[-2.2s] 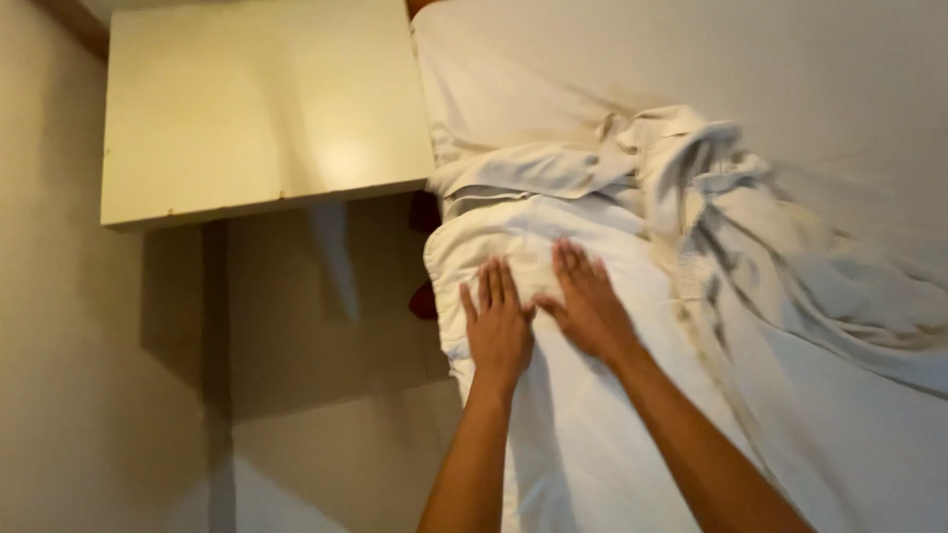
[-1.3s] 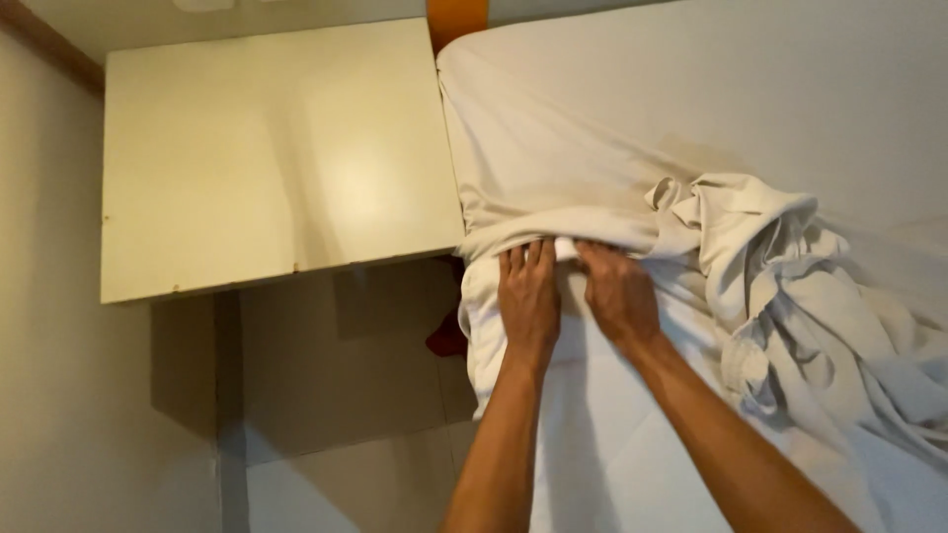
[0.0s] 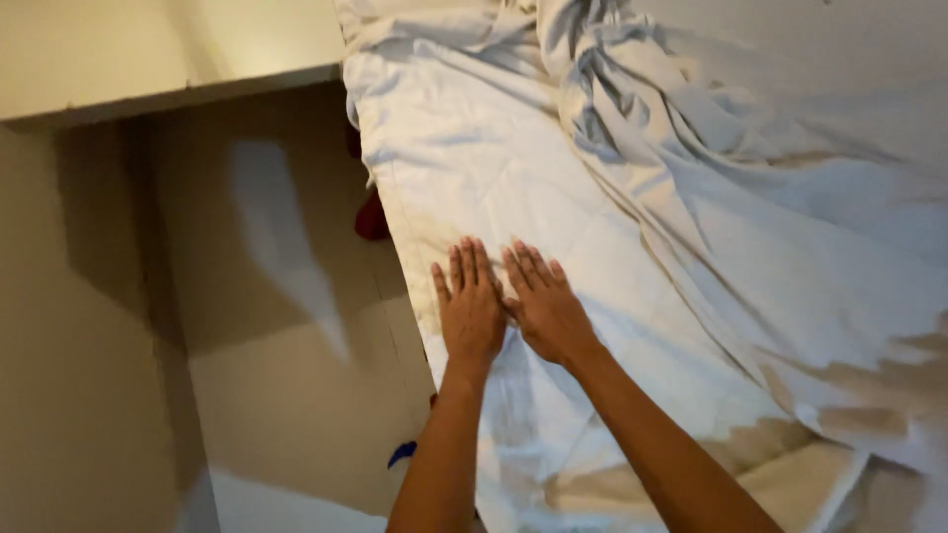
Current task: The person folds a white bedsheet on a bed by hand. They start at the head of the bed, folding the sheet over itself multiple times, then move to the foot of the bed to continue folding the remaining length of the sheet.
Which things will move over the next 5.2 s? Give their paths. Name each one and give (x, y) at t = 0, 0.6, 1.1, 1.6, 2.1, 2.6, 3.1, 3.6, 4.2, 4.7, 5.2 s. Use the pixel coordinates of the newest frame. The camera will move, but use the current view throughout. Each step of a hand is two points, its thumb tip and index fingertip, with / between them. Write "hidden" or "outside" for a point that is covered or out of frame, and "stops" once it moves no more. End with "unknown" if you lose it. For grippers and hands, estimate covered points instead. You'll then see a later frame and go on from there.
cream quilted mattress pad: (637, 348) (731, 420) (756, 493) (763, 511) (779, 476) (776, 474) (782, 451) (782, 463) (812, 467) (815, 478) (835, 446)
left hand: (497, 278)/(473, 241) (619, 480)/(611, 434) outside outside outside/(671, 529) outside/(669, 530) outside outside outside/(655, 511) outside/(651, 513) outside/(640, 494)
right hand: (507, 299)/(509, 252) (631, 489)/(644, 429) outside outside outside outside outside outside outside/(692, 510) outside/(682, 520) outside/(685, 502)

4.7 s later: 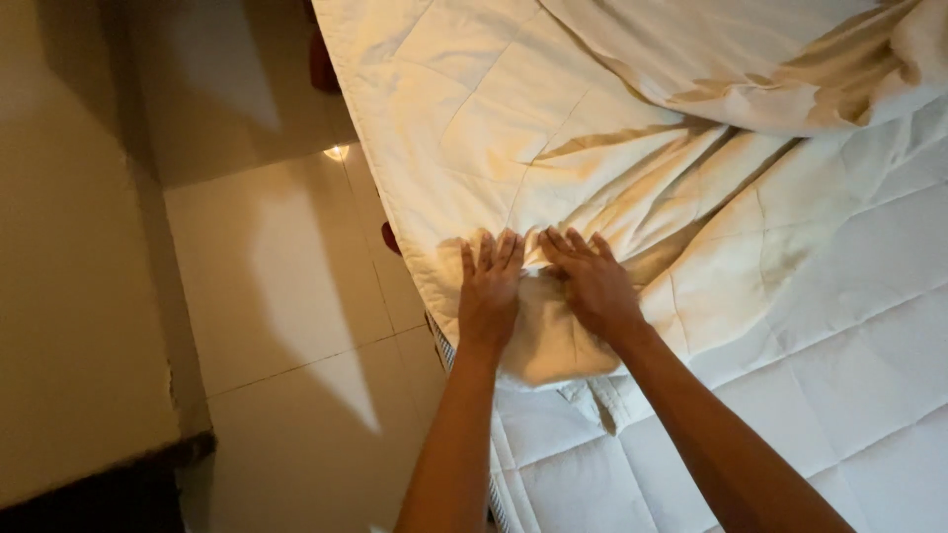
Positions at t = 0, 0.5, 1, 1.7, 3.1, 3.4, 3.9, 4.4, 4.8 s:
cream quilted mattress pad: (637, 155) (651, 125) (643, 137) (640, 158) (642, 187) (632, 184) (639, 182) (629, 180) (658, 189)
left hand: (515, 269)/(516, 235) (518, 267)/(512, 230) (548, 305)/(534, 268) (632, 364)/(606, 326) (634, 428)/(627, 382) (638, 439)/(629, 399) (623, 407)/(572, 343) (598, 396)/(577, 358) (570, 406)/(573, 367)
right hand: (560, 274)/(542, 234) (560, 264)/(548, 224) (600, 310)/(605, 263) (642, 370)/(648, 308) (683, 429)/(664, 381) (675, 447)/(657, 401) (626, 405)/(624, 327) (620, 392)/(611, 347) (625, 404)/(612, 366)

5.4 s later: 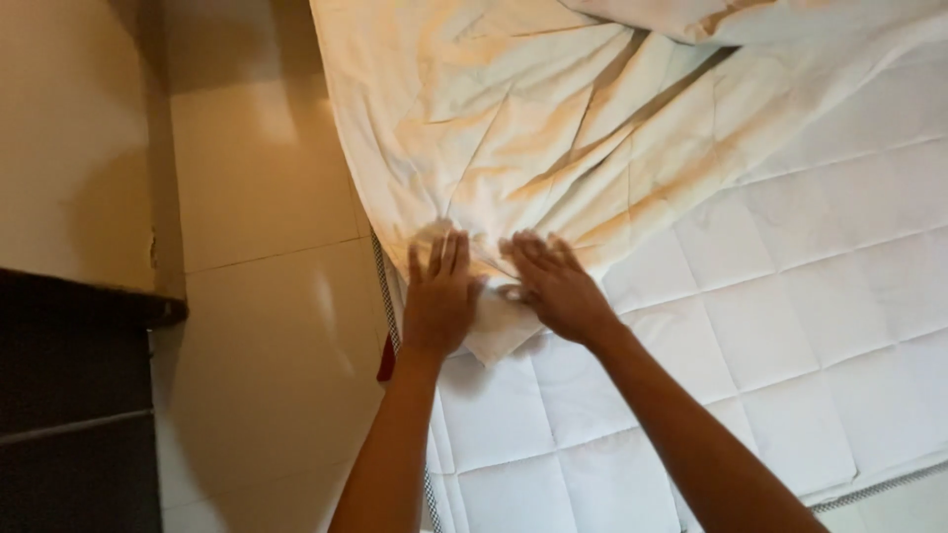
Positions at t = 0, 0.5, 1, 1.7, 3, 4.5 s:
cream quilted mattress pad: (578, 74) (561, 78) (560, 54) (565, 53) (543, 45) (536, 44)
left hand: (480, 280)/(460, 234) (471, 275)/(477, 246) (460, 151)/(451, 116) (460, 207)/(464, 158) (470, 246)/(476, 217) (439, 147)/(436, 106)
right hand: (509, 291)/(508, 243) (548, 259)/(526, 219) (506, 137)/(520, 81) (487, 198)/(501, 150) (499, 257)/(487, 220) (470, 144)/(463, 97)

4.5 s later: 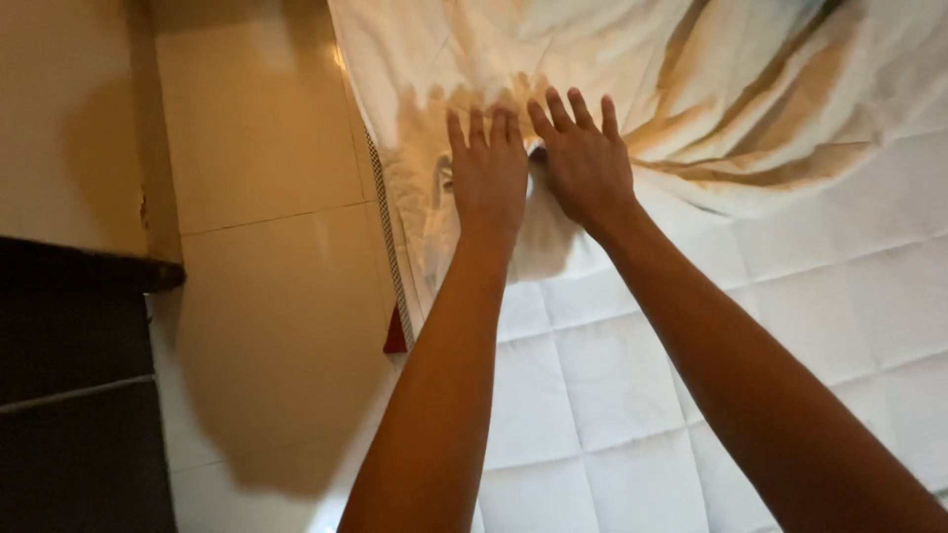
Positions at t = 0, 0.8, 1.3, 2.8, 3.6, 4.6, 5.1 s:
cream quilted mattress pad: (630, 44) (607, 92) (626, 88) (599, 102) (604, 100) (549, 165) (544, 176)
left hand: (501, 157)/(500, 110) (507, 241)/(509, 201) (516, 266)/(515, 224) (494, 362)/(503, 320) (498, 401)/(494, 336) (482, 353)/(465, 259) (440, 293)/(452, 243)
right hand: (537, 156)/(534, 102) (527, 239)/(523, 191) (530, 282)/(527, 226) (525, 374)/(512, 329) (549, 391)/(515, 331) (475, 278)/(482, 229) (476, 325)/(478, 260)

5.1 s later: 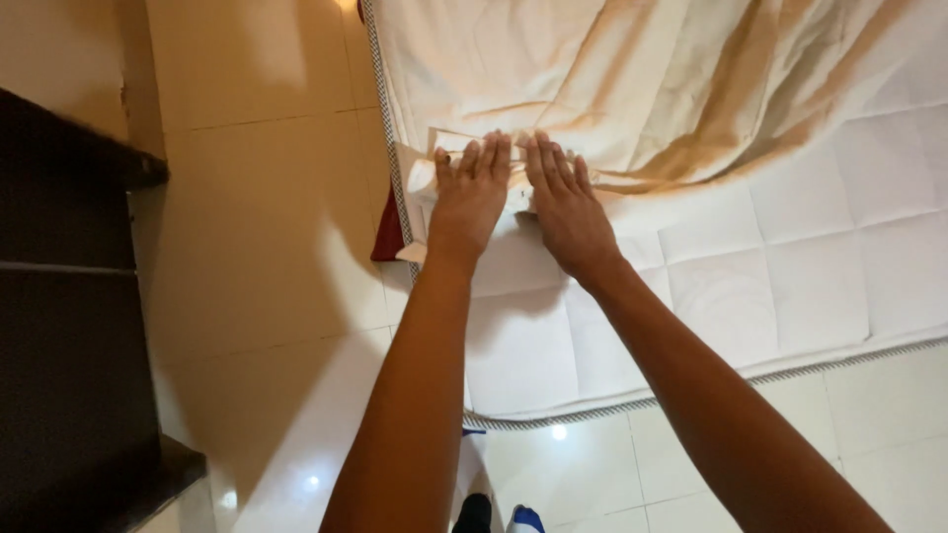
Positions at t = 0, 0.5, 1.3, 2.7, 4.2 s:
cream quilted mattress pad: (622, 52) (622, 6) (574, 26) outside outside
left hand: (486, 188)/(504, 135) (479, 234)/(481, 192) (474, 288)/(470, 244) outside outside
right hand: (524, 217)/(536, 146) (530, 237)/(511, 190) (534, 275)/(504, 237) outside outside

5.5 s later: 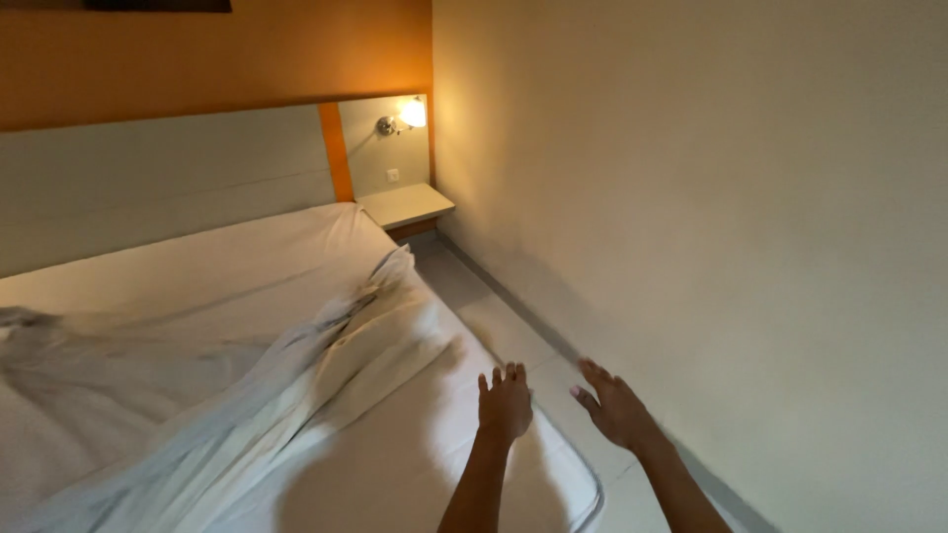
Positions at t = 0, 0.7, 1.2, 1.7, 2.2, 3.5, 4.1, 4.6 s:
white bedsheet: (185, 348) (185, 348) (185, 348) (185, 348) (185, 348) (247, 385) (247, 396) (191, 388)
left hand: (528, 397)/(517, 368) (548, 331)/(536, 310) (570, 327)/(552, 310) (527, 308)/(508, 293) (483, 298)/(463, 285) (355, 325)/(334, 314) (338, 335)/(326, 319) (261, 294)/(247, 283)
right hand: (574, 386)/(584, 362) (585, 314)/(585, 294) (620, 288)/(609, 273) (578, 277)/(565, 262) (521, 252)/(506, 239) (371, 316)/(349, 303) (354, 322)/(335, 308) (281, 281)/(260, 274)

